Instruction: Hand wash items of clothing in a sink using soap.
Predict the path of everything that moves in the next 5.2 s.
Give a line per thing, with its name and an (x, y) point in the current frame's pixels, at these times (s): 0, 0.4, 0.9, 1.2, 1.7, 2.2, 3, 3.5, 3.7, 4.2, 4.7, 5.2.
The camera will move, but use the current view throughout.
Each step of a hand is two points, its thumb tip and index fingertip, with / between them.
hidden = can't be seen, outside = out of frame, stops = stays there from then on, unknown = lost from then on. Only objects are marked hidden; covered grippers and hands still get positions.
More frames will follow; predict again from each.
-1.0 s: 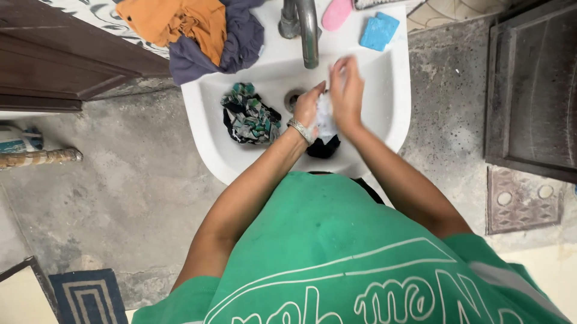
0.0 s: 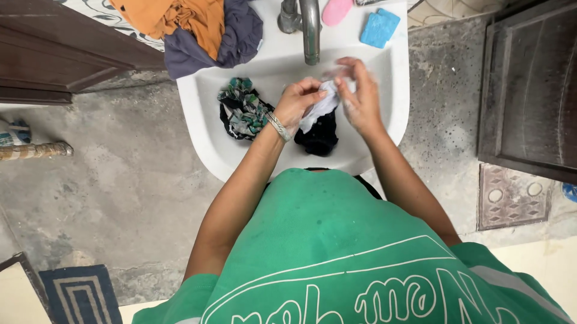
small white cloth: (323, 103) (316, 100) (318, 98) (323, 103) (323, 102) (336, 96) (324, 101) (325, 107) (322, 109) (310, 111) (323, 109) (309, 101)
left hand: (323, 93)/(325, 91) (311, 88)/(309, 90) (316, 65)/(319, 78) (322, 79)/(331, 87) (313, 71)/(326, 75) (338, 93)/(340, 94) (322, 96)/(332, 97) (316, 79)/(321, 88) (319, 83)/(325, 90) (312, 83)/(320, 86) (322, 87)/(328, 95) (314, 75)/(321, 82)
right hand: (336, 80)/(344, 67) (333, 92)/(342, 69) (327, 77)/(334, 78) (327, 79)/(332, 81) (341, 88)/(328, 68) (358, 69)/(348, 63) (325, 89)/(340, 76) (337, 74)/(344, 77) (325, 75)/(333, 76) (308, 92)/(312, 86) (323, 76)/(331, 66) (309, 88)/(314, 75)

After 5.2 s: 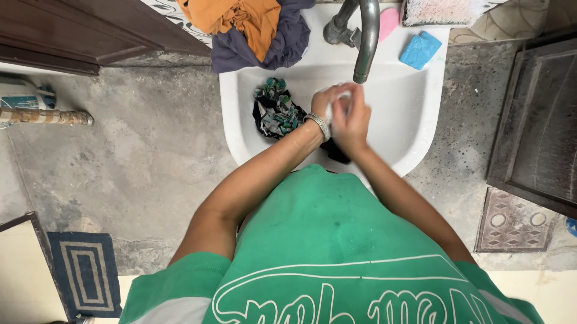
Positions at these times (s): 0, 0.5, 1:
small white cloth: (335, 106) (336, 104) (322, 106)

